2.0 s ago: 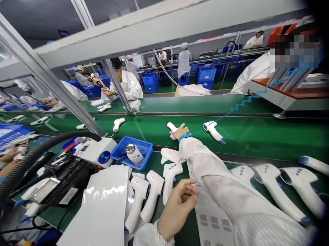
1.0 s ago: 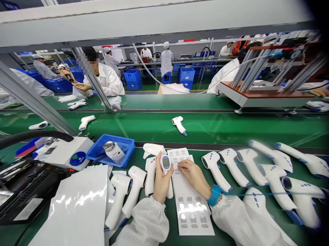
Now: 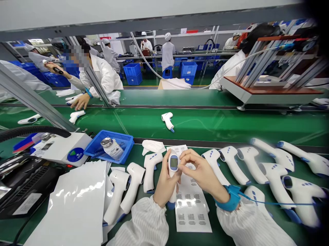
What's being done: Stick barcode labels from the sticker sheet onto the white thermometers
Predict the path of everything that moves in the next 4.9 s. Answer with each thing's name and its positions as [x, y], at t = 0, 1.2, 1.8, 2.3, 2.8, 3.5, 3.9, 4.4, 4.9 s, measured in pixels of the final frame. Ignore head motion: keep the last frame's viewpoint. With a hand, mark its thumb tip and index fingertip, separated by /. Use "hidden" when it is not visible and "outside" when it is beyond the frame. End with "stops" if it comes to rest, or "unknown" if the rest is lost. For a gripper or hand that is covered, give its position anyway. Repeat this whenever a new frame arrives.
white infrared thermometer: [174, 168] [175, 168] [174, 170] [171, 169] [170, 163] [166, 167] [166, 168] [168, 165] [188, 127]
right hand: [179, 166]/[181, 168] [177, 159]/[179, 161] [178, 159]/[179, 161] [178, 160]/[178, 161] [178, 157]/[178, 159] [174, 167]/[177, 160] [175, 156]/[172, 157] [168, 179]/[165, 161] [187, 137]/[187, 129]

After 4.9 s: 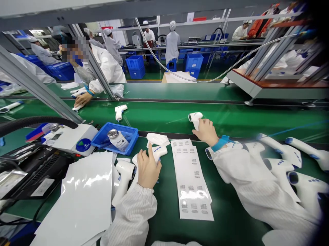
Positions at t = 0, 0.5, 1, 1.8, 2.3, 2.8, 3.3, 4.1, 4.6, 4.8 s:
white infrared thermometer: [195, 120] [194, 113] stops
white infrared thermometer: [157, 154] [159, 163] [172, 170] [175, 171] [175, 171] [176, 171] [182, 173] stops
left hand: [157, 159]/[152, 145] [160, 159]/[147, 142] [182, 169]/[168, 151] [183, 169]/[174, 153] [183, 170]/[175, 153] [183, 168]/[173, 152] [187, 178]/[178, 154] [187, 180]/[178, 154] [182, 172]/[176, 154] [181, 172]/[176, 154]
right hand: [192, 131]/[192, 123] [167, 153]/[160, 148] [189, 184]/[184, 184] [184, 185]/[181, 187] [184, 184]/[181, 185] [187, 188]/[188, 191] [183, 163]/[185, 166] stops

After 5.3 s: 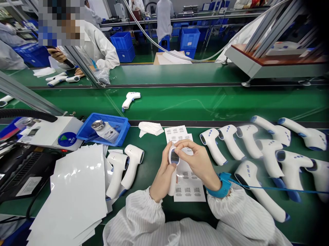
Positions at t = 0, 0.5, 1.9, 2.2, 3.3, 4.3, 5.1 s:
white infrared thermometer: [174, 163] [173, 163] [171, 159] [169, 159] [172, 164] [173, 164] [163, 150]
left hand: [174, 162]/[170, 142] [174, 161]/[170, 142] [172, 154]/[173, 147] [168, 151]/[168, 144] [176, 158]/[169, 141] [182, 173]/[172, 139] [173, 158]/[159, 124]
right hand: [176, 150]/[177, 152] [175, 150]/[177, 151] [174, 152]/[177, 148] [177, 150]/[176, 151] [172, 155]/[175, 144] [171, 152]/[168, 146] [180, 146]/[177, 145]

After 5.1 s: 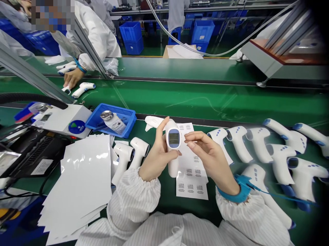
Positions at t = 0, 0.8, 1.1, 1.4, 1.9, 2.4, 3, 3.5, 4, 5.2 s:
white infrared thermometer: [173, 144] [174, 140] [172, 140] [170, 139] [189, 98] stops
white infrared thermometer: [138, 151] [138, 151] [138, 151] [138, 151] [136, 148] [160, 152] [172, 157] [143, 151] stops
white infrared thermometer: [220, 141] [220, 141] [220, 141] [220, 141] [220, 141] [220, 141] [220, 141] [215, 140] [176, 153] [185, 159]
left hand: [182, 153]/[169, 119] [183, 149]/[169, 113] [182, 150]/[168, 115] [179, 148]/[165, 116] [143, 159]/[142, 141] [164, 156]/[158, 136] [178, 158]/[170, 139] [163, 155]/[157, 137] [184, 153]/[173, 135] [191, 162]/[182, 138]
right hand: [189, 142]/[186, 140] [169, 169]/[168, 154] [166, 170]/[162, 152] [167, 163]/[165, 156] [182, 121]/[185, 114] [184, 162]/[184, 146] [194, 165]/[190, 164] [213, 152]/[216, 143] [193, 163]/[189, 162] [190, 149]/[191, 151]

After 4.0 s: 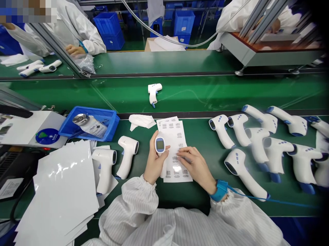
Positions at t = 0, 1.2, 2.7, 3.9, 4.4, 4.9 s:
white infrared thermometer: [161, 150] [167, 155] [169, 156] [169, 152] [164, 140] [110, 98]
left hand: [169, 149]/[157, 132] [176, 157]/[166, 135] [177, 156]/[167, 134] [175, 167]/[165, 135] [175, 159]/[151, 129] [148, 153]/[148, 145]
right hand: [180, 157]/[176, 156] [173, 144]/[174, 146] [173, 142]/[175, 145] [170, 141]/[168, 139] [163, 150]/[159, 139] [187, 74]/[190, 70]

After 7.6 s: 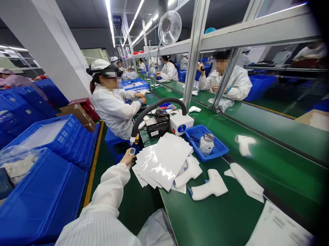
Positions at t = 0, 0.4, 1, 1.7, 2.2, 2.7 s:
white infrared thermometer: [132, 153] [147, 153] outside outside outside outside
left hand: [137, 151]/[135, 151] [146, 154]/[134, 139] outside/[305, 239] outside/[307, 244] outside/[303, 243] outside/[302, 244]

